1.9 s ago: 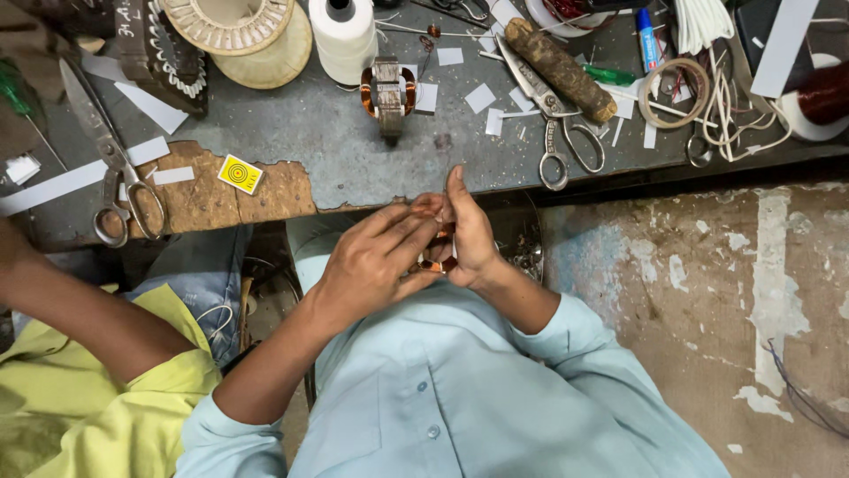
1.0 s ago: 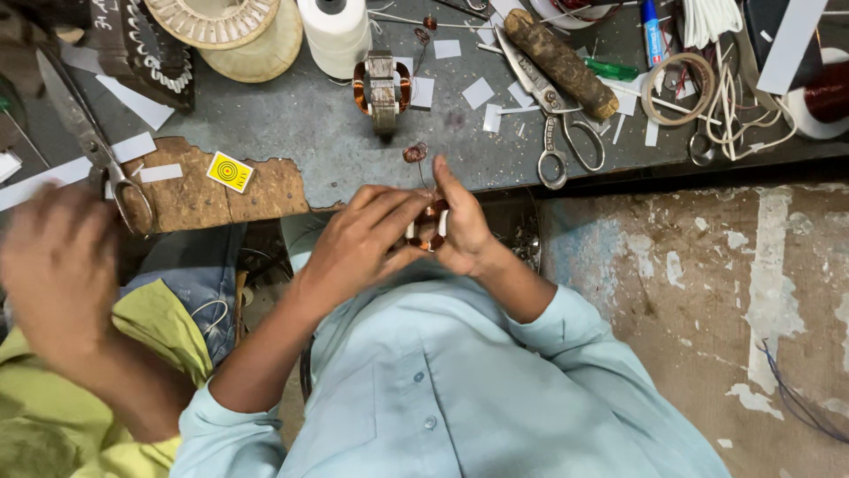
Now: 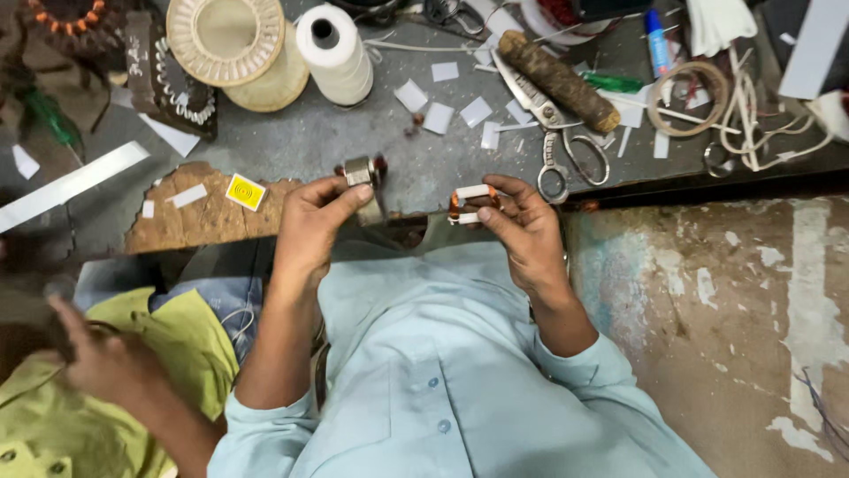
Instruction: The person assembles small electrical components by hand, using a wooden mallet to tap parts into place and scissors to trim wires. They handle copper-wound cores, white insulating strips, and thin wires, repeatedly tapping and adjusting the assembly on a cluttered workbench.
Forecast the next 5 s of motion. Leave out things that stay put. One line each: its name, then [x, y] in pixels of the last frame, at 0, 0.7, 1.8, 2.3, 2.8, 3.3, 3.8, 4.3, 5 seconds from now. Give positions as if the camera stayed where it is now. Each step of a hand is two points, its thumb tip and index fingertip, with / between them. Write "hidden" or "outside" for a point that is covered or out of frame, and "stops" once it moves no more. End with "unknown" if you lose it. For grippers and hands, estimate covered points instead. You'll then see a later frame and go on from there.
copper coil with white insulation: [472, 204] [388, 176] [374, 172] [376, 167] [375, 183] [371, 181] [378, 205] [383, 199] [360, 205]
small laminated steel stator core: [362, 189] [350, 174] [354, 174] [355, 170] [354, 171] [347, 162] [353, 184] [358, 179] [372, 185]
left hand: [366, 191]/[369, 188] [356, 196]/[340, 179] [354, 185]/[341, 162] [352, 177]/[341, 157] [364, 207]/[355, 189] [358, 202]/[339, 181] [362, 220]/[343, 198] [374, 219]/[341, 195] [384, 225]/[351, 204]
right hand: [482, 211]/[486, 180] [399, 176]/[395, 150] [367, 199]/[365, 153] [365, 189]/[365, 150] [368, 212]/[377, 181] [372, 199]/[370, 173] [375, 221]/[381, 195] [383, 216]/[383, 186] [366, 228]/[375, 192]

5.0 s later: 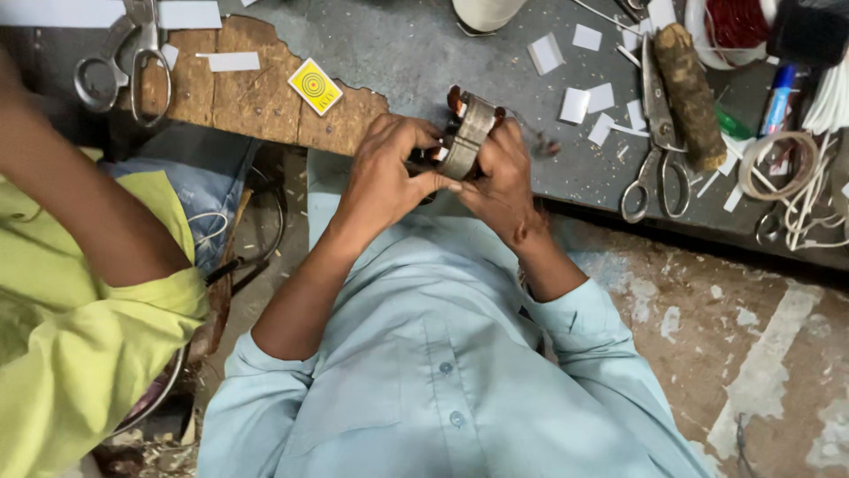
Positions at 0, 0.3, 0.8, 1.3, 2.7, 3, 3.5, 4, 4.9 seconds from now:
copper coil with white insulation: [439, 150] [444, 143] [451, 140] [493, 120] [480, 120] [477, 122] [495, 118] stops
small laminated steel stator core: [468, 135] [476, 124] [474, 121] [470, 117] [457, 111] [453, 112] [473, 105] stops
small white insulating paper piece: [574, 106] [574, 106] [574, 106] [574, 106] [574, 106] [574, 106] [574, 106] [524, 201] [482, 102]
left hand: [459, 183]/[432, 146] [467, 173]/[435, 147] [460, 167]/[445, 125] [467, 115]/[463, 92] [429, 158]/[420, 105] [418, 133]/[451, 112] [409, 146]/[399, 93] [406, 143]/[406, 94] [377, 123]/[417, 81]
right hand: [432, 178]/[458, 141] [443, 168]/[458, 144] [459, 163]/[480, 127] [483, 137]/[494, 93] [433, 190]/[448, 142] [422, 169]/[437, 135] [553, 142]/[555, 120] [520, 219]/[545, 158] [639, 129]/[646, 120]

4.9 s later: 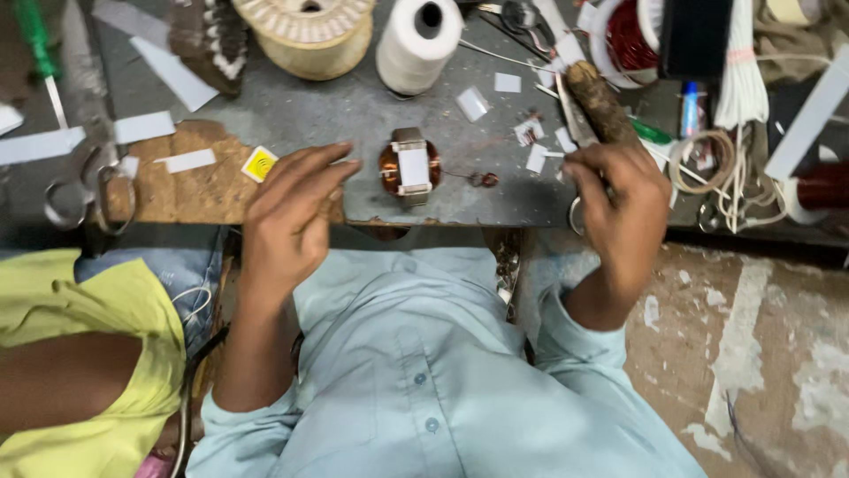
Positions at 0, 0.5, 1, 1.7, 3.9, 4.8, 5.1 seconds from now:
white thread spool: [418, 44] [418, 44] [420, 42] outside [424, 56] stops
length of white thread: hidden hidden hidden [430, 22] outside [393, 183] [377, 173]
left hand: [327, 199]/[355, 160] [362, 224]/[356, 211] [398, 15]/outside [448, 35]/[450, 6] unknown
right hand: [564, 160]/[567, 151] [508, 179]/[509, 158] [409, 70]/outside outside outside [475, 20]/outside [595, 188]/[603, 170]

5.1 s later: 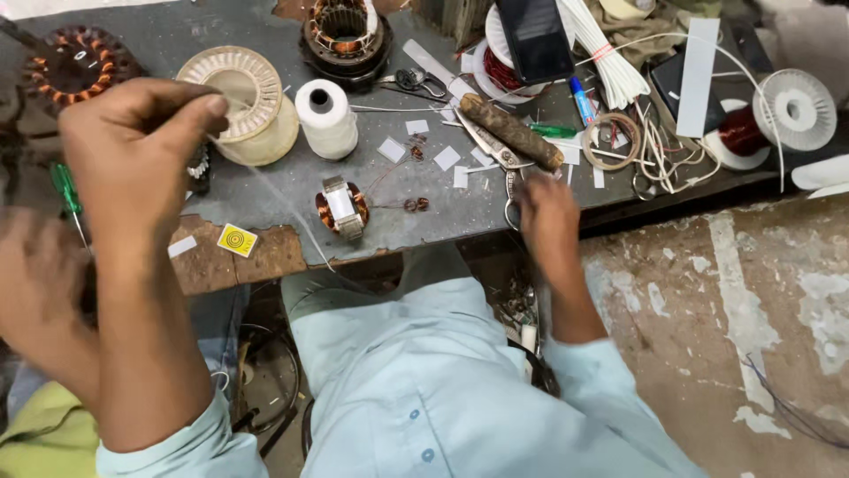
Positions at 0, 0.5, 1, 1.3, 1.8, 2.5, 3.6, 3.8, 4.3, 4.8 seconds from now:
large steel scissors with shiny handles: [509, 162] [456, 227] [269, 173] [265, 176] [486, 217] [488, 173] stops
length of white thread: [285, 206] [267, 222] [266, 224] [262, 240] [323, 270] [370, 292] [355, 290] [358, 284] [363, 294] [349, 284]
left hand: [220, 96]/[216, 86] [222, 79]/[218, 73] [209, 112]/[179, 78] [207, 108]/[191, 101] [112, 280]/[121, 254] [354, 303]/[351, 289] [360, 296]/[354, 292] [367, 294]/[364, 286] [358, 301]/[358, 282] [348, 294]/[338, 282]
right hand: [521, 189]/[520, 172] [457, 286]/[452, 269] [318, 213]/[290, 226] [313, 221]/[294, 224] [469, 246]/[464, 209] [395, 293]/[392, 291] [373, 298]/[366, 286] [376, 286]/[373, 281] [381, 293]/[380, 286] [372, 288]/[369, 281]

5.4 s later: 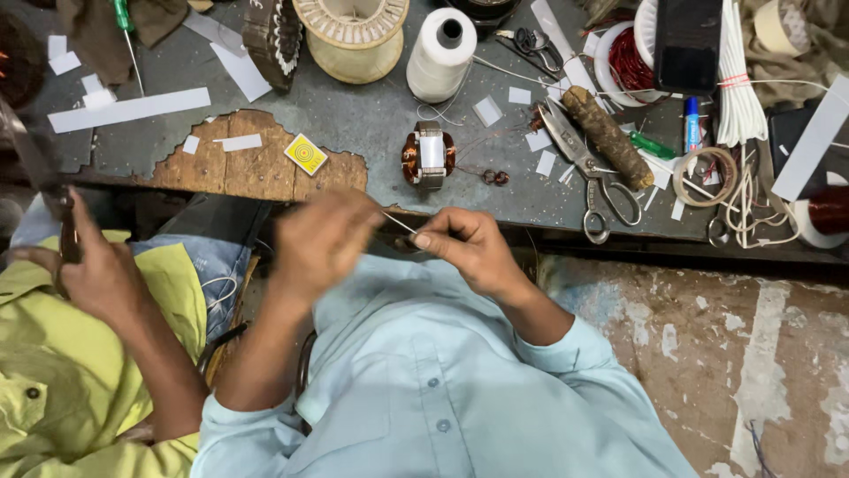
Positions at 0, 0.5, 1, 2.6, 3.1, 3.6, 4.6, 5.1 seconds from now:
large steel scissors with shiny handles: [589, 167] [589, 167] [589, 167] [589, 167] [589, 167] [589, 167] [592, 166] [467, 229]
length of white thread: [398, 222] [330, 160] [336, 161] stops
length of white thread: hidden hidden hidden outside outside outside [405, 133] [398, 141]
left hand: [352, 205]/[352, 196] [265, 54]/[266, 41] [453, 62]/[472, 53] unknown
right hand: [427, 242]/[428, 245] [512, 129]/[505, 110] [455, 40]/[438, 2] outside outside outside [597, 222]/[599, 187] [486, 272]/[467, 257]

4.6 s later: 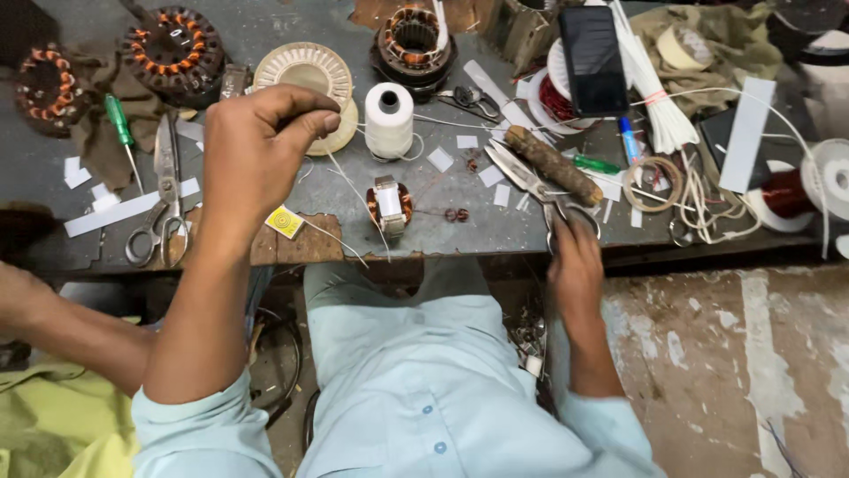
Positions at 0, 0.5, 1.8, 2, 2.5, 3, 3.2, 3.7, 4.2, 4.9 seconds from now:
large steel scissors with shiny handles: [543, 194] [432, 267] [379, 173] [505, 226] [547, 198] stops
length of white thread: [356, 193] [349, 200] [365, 212] [292, 289] [353, 290] [392, 290] [405, 290] [399, 276] [407, 278] [408, 284]
left hand: [330, 112]/[330, 100] [320, 95]/[319, 91] [349, 143]/[353, 116] [256, 271]/[258, 227] [421, 298]/[408, 279] [383, 300]/[388, 275] [405, 298]/[403, 287] [396, 284]/[394, 278] [387, 289]/[390, 271] [391, 294]/[389, 279]
right hand: [564, 244]/[557, 212] [460, 306]/[444, 295] [424, 229]/[397, 234] [486, 248]/[489, 220] [444, 316]/[435, 282] [413, 288]/[413, 281] [413, 283]/[413, 274] [412, 277]/[407, 275] [412, 285]/[411, 281] [419, 287]/[415, 283]

